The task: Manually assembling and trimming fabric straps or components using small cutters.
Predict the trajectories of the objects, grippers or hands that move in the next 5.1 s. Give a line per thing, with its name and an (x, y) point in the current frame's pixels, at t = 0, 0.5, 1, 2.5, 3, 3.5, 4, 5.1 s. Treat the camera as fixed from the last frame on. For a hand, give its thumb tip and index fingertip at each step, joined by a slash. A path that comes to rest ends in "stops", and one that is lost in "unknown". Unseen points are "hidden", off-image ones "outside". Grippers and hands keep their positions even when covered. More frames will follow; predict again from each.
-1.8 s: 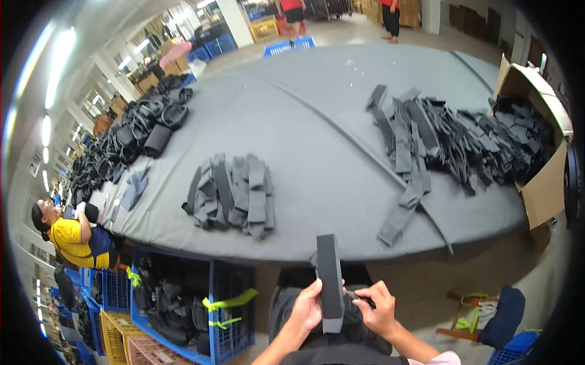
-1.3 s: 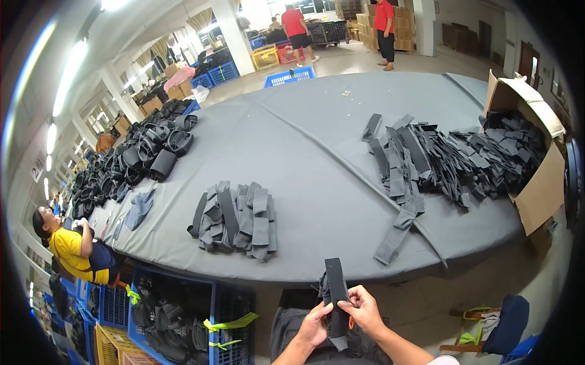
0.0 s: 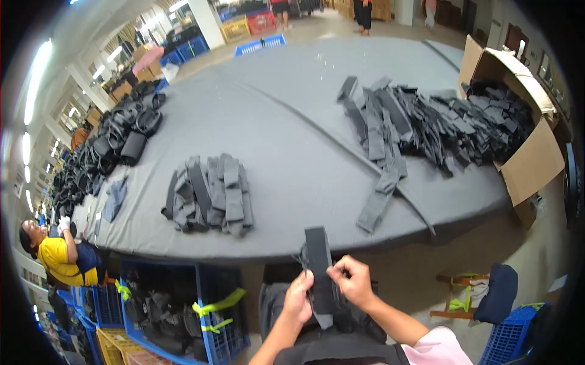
grey fabric strap: (320, 276) (311, 276) (314, 278) (322, 283) (298, 280) (304, 279) (306, 279) (312, 292)
small thread snips: (342, 274) (342, 265) (337, 261) (339, 265) (318, 293) (312, 297) (309, 298) (337, 280)
left hand: (308, 271)/(319, 268) (294, 269)/(311, 265) (297, 271)/(314, 269) (308, 277)/(321, 272) (296, 272)/(298, 282) (308, 276)/(309, 285) (311, 277)/(312, 286) (304, 274)/(311, 261)
right hand: (331, 272)/(338, 274) (335, 273)/(340, 257) (335, 266)/(336, 252) (336, 267)/(336, 260) (319, 298)/(320, 287) (311, 304)/(311, 292) (308, 302)/(311, 292) (330, 285)/(332, 268)

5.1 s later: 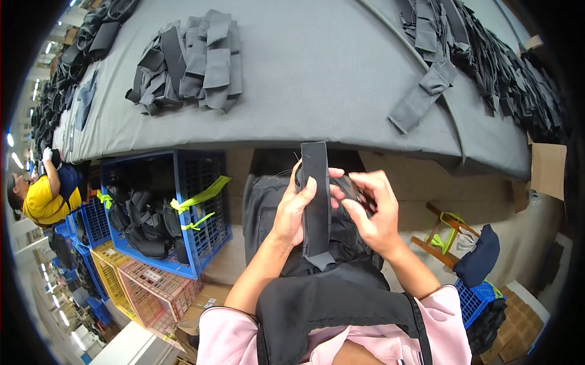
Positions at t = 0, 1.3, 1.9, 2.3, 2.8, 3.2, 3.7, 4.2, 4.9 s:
grey fabric strap: (316, 203) (348, 174) (352, 173) (351, 197) (339, 206) (342, 208) (343, 212) (343, 213) (333, 210)
small thread snips: (355, 193) (404, 171) (398, 175) (395, 157) (374, 198) (367, 194) (357, 192) (355, 193) (354, 215)
left hand: (310, 176)/(320, 157) (357, 189)/(361, 154) (359, 187)/(363, 156) (351, 222)/(332, 152) (346, 197)/(346, 173) (345, 204)/(350, 174) (349, 206)/(350, 174) (349, 207)/(348, 175) (336, 199)/(330, 188)
right hand: (344, 197)/(352, 175) (390, 172)/(401, 160) (388, 173)/(397, 164) (376, 162)/(374, 162) (372, 201)/(380, 185) (369, 202)/(373, 189) (363, 200)/(365, 187) (362, 200)/(364, 188) (346, 216)/(351, 206)

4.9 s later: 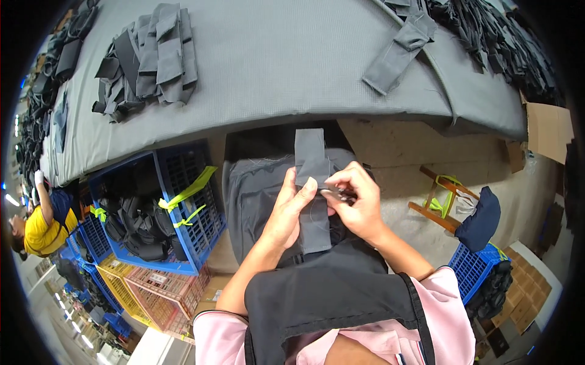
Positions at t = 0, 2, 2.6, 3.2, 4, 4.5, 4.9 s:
small thread snips: (336, 193) (322, 192) (338, 194) (347, 172) stops
left hand: (312, 178)/(307, 165) (322, 197)/(325, 171) (324, 199)/(327, 173) (323, 198)/(324, 168) stops
right hand: (327, 195)/(331, 183) (332, 195)/(328, 180) (344, 193)/(343, 180) (345, 178)/(353, 164) stops

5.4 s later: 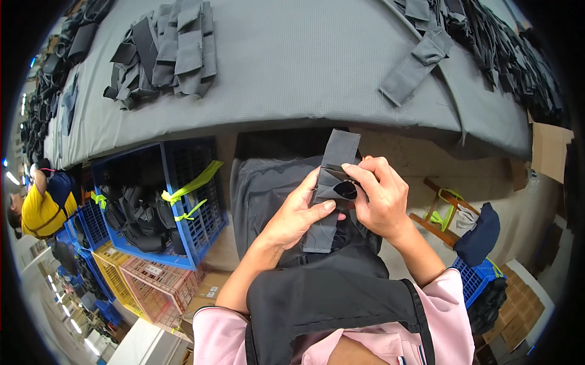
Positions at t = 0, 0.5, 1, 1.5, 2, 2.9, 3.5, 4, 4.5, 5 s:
grey fabric strap: (330, 191) (332, 192) (332, 193) (332, 193) (332, 195) (311, 194) (299, 154) (298, 152) (305, 155) (318, 158)
small thread snips: (342, 175) (340, 175) (345, 177) (342, 178) (342, 178) (357, 178) (336, 217) (346, 214) (327, 217) (324, 217)
left hand: (338, 202)/(337, 167) (340, 202)/(342, 171) (340, 203)/(342, 173) (341, 203)/(343, 174) (343, 206)/(345, 177) (310, 193)/(314, 174) (293, 148)/(297, 131) (291, 146)/(295, 130) (296, 147)/(304, 131) (312, 152)/(319, 137)
right hand: (356, 182)/(350, 166) (355, 184)/(347, 168) (356, 186)/(351, 169) (360, 188)/(352, 174) (361, 190)/(350, 175) (357, 187)/(358, 174) (340, 224)/(342, 210) (345, 220)/(349, 209) (339, 223)/(338, 210) (337, 222)/(330, 210)

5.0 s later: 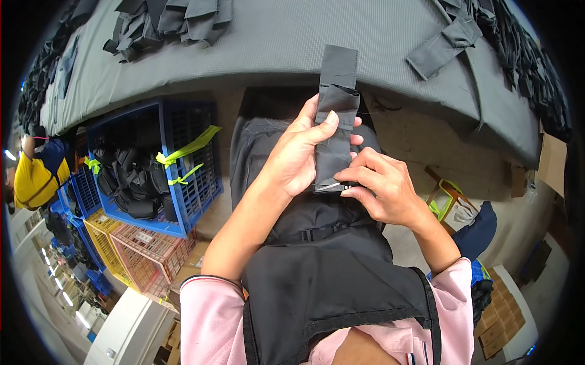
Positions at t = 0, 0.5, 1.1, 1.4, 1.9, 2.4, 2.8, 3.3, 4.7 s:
grey fabric strap: (336, 119) (341, 121) (321, 105) (320, 112) (322, 118) (327, 120) (330, 121) (333, 121) (327, 123)
small thread snips: (336, 185) (343, 185) (360, 181) (336, 211) (352, 168) (352, 171) (350, 168) (352, 172) (356, 166)
left hand: (333, 110)/(339, 97) (340, 112)/(346, 99) (322, 104)/(328, 95) (316, 99)/(323, 95) (320, 102)/(325, 99) (328, 108)/(332, 103) (332, 109)/(336, 105) (335, 111)/(337, 105) (322, 112)/(336, 113)
right hand: (349, 192)/(344, 177) (351, 193)/(351, 180) (358, 178)/(349, 167) (345, 201)/(337, 190) (358, 178)/(360, 160) (359, 180)/(363, 165) (356, 179)/(365, 167) (354, 180)/(361, 168) (355, 175)/(362, 158)

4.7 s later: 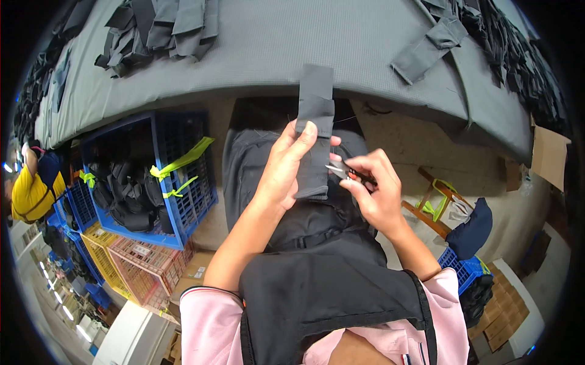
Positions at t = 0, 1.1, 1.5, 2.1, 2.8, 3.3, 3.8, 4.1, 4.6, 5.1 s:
grey fabric strap: (315, 133) (330, 168) (325, 182) (327, 184) (321, 183) (323, 183) (328, 186) (329, 188) (330, 188) (311, 175)
small thread snips: (346, 173) (368, 116) (361, 137) (358, 175) (360, 182) (358, 176) (355, 178) (347, 178) (358, 176) (369, 185)
left hand: (310, 123)/(323, 123) (325, 172)/(319, 168) (334, 192)/(313, 177) (333, 191)/(331, 170) (327, 187)/(326, 170) (330, 190)/(323, 170) (334, 217)/(324, 177) (334, 221)/(318, 182) (335, 234)/(332, 164) (316, 145)/(299, 160)
right hand: (345, 182)/(351, 165) (346, 119)/(348, 123) (345, 144)/(341, 142) (365, 183)/(361, 166) (364, 191)/(364, 175) (359, 185)/(363, 171) (362, 189)/(362, 170) (354, 188)/(355, 172) (360, 185)/(363, 171) (362, 198)/(367, 178)

